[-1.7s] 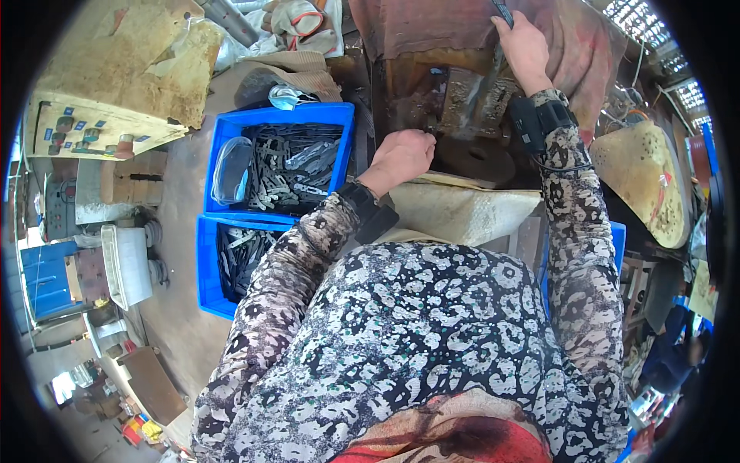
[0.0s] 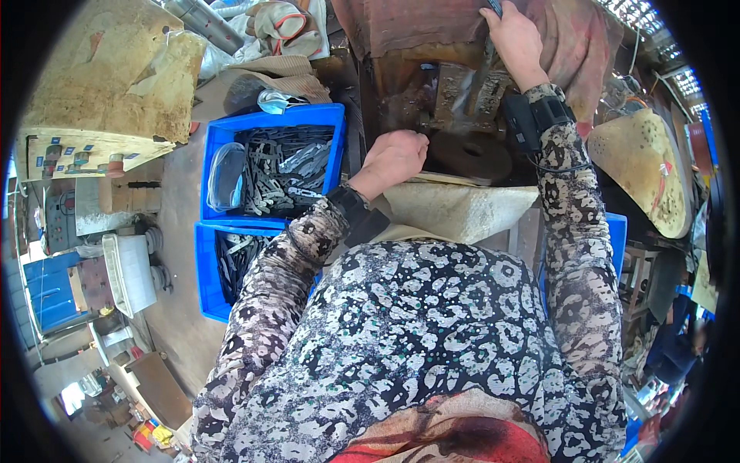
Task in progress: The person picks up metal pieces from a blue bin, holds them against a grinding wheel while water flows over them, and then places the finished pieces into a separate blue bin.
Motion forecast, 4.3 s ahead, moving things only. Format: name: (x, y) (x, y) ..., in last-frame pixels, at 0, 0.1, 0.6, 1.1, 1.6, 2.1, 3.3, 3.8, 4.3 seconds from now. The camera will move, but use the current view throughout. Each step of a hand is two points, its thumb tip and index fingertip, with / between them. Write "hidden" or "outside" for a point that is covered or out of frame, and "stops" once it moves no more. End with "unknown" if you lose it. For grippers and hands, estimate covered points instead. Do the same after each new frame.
bundle of dark metal strips: (496, 8) (496, 8) (495, 8) (496, 10) (495, 11) (492, 10) (502, 30) (503, 193) (482, 217)
hinged metal clamp with lever handle: (476, 86) (476, 86) (476, 86) (475, 86) (475, 87) (473, 86) (474, 84) (473, 138) (459, 152)
left hand: (422, 147)/(422, 147) (422, 148)/(421, 148) (422, 148)/(420, 150) (422, 148)/(422, 148) (421, 148)/(421, 148) (419, 147)/(418, 147) (414, 128)/(415, 122) (421, 109)/(425, 96) (408, 119)/(409, 120)
right hand: (485, 10)/(503, 13) (484, 10)/(503, 13) (484, 11)/(503, 13) (485, 11)/(503, 14) (484, 11)/(503, 14) (481, 11)/(500, 14) (489, 36)/(504, 34) (485, 190)/(499, 178) (469, 220)/(474, 206)

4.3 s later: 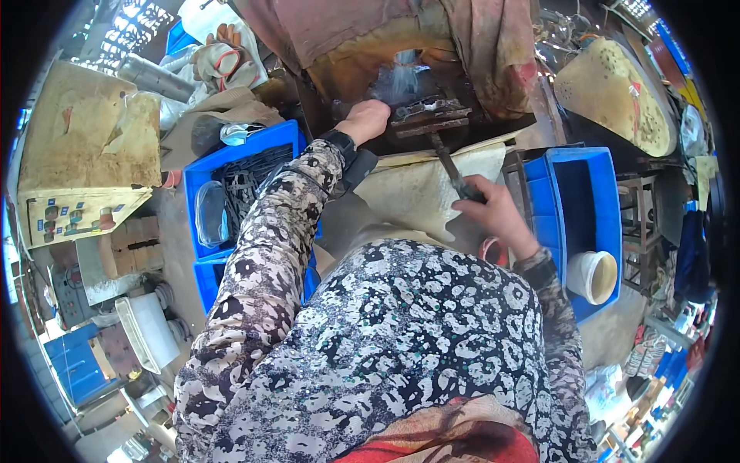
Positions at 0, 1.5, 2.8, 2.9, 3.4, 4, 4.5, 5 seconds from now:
bundle of dark metal strips: (472, 191) (463, 100) (476, 106) (476, 104) (470, 115) (475, 157) (468, 191) (450, 198)
single dark metal strip: hidden hidden hidden hidden hidden (360, 78) (409, 100) (403, 104)
left hand: (377, 118)/(379, 118) (276, 177)/(279, 175) (227, 233)/(225, 233) (237, 261)/(236, 263) (259, 277)/(260, 275) (346, 101)/(354, 83) (378, 108)/(401, 100) (372, 110)/(390, 100)
right hand: (460, 197)/(462, 183) (461, 109)/(450, 107) (479, 117)/(467, 116) (479, 115)/(467, 115) (470, 127)/(459, 126) (468, 168)/(465, 166) (451, 205)/(454, 185) (448, 208)/(451, 189)

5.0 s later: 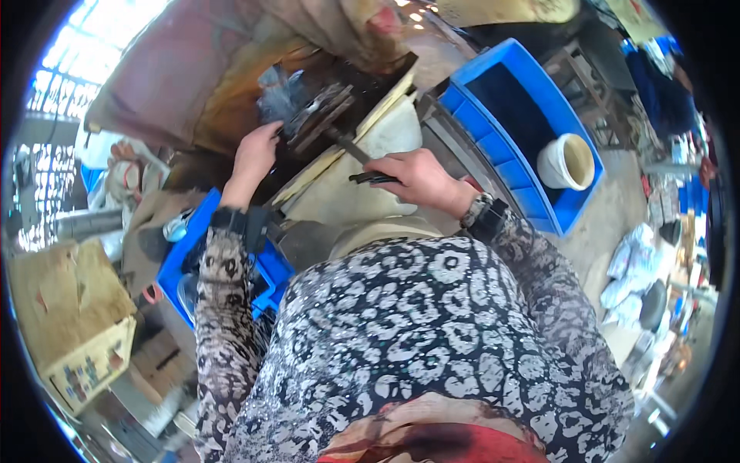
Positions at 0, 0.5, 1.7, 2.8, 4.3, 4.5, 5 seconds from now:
bundle of dark metal strips: (376, 177) (271, 63) (348, 65) (445, 64) (436, 99) (437, 104) (447, 91)
hinged metal clamp with lever handle: (331, 130) (280, 113) (275, 79) stops
left hand: (273, 139)/(283, 120) (267, 168)/(259, 149) (280, 164)/(277, 152) (412, 50)/(408, 50) (429, 77)/(400, 49) (428, 78)/(402, 59) (442, 75)/(442, 67)
right hand: (379, 187)/(372, 168) (266, 86)/(276, 65) (341, 79)/(334, 68) (442, 76)/(436, 72) (442, 91)/(428, 81) (443, 98)/(428, 87) (444, 98)/(433, 93)

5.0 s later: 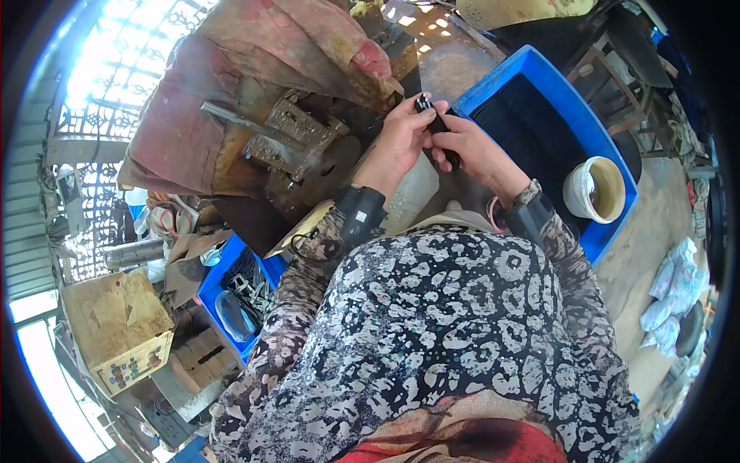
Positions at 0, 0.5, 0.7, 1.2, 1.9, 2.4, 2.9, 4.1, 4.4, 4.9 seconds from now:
bundle of dark metal strips: (438, 127) (481, 116) (537, 151) (543, 170) (520, 148) (457, 152) (461, 140) (583, 192) (552, 157) (558, 166)
left hand: (431, 111)/(434, 99) (442, 100)/(433, 88) (416, 84)/(407, 66) (416, 83)/(418, 70) (475, 133)/(478, 138) (462, 138)/(466, 142) (462, 128)/(467, 130) (385, 92)/(373, 76) (383, 93)/(370, 76) (386, 100)/(371, 80)
right hand: (432, 138)/(424, 132) (492, 129)/(487, 118) (544, 154)/(542, 158) (552, 176)/(551, 179) (526, 162)/(526, 168) (468, 176)/(468, 168) (470, 164)/(476, 153) (581, 190)/(575, 202) (547, 160)/(544, 168) (545, 168)/(546, 173)

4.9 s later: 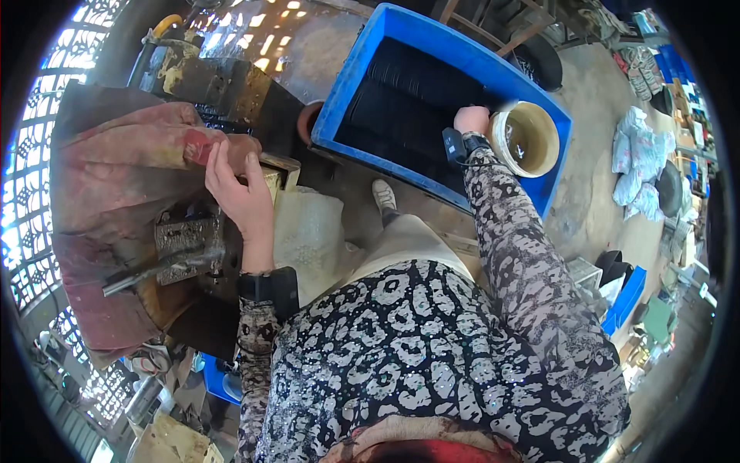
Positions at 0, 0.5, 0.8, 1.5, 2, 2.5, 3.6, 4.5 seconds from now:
right hand: (463, 113)/(466, 116) (468, 113)/(477, 111) (470, 118)/(476, 111) (461, 112)/(472, 98) (458, 106)/(472, 93) (453, 118)/(452, 117) (466, 125)/(466, 120) (517, 151)/(504, 146)

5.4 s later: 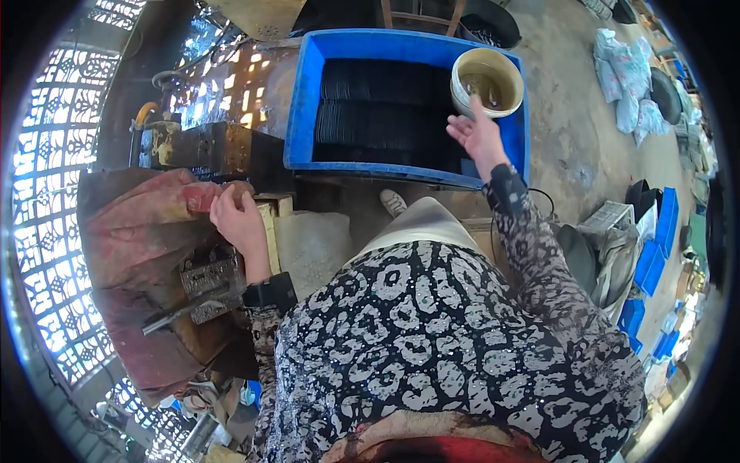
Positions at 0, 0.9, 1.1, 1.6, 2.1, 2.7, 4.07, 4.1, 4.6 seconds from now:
left hand: (245, 194)/(232, 187) (245, 196)/(234, 187) (245, 195)/(234, 187) (245, 193)/(234, 185) (244, 190)/(234, 184) (242, 188)/(232, 181) (241, 184)/(230, 179) (241, 183)/(230, 179) (230, 240)/(219, 235)
right hand: (468, 100)/(463, 107) (429, 105)/(437, 104) (430, 104)/(438, 103) (423, 105)/(432, 97) (425, 103)/(435, 97) (393, 93)/(396, 71) (395, 96)/(382, 64) (394, 96)/(382, 63) (301, 67)/(304, 51)

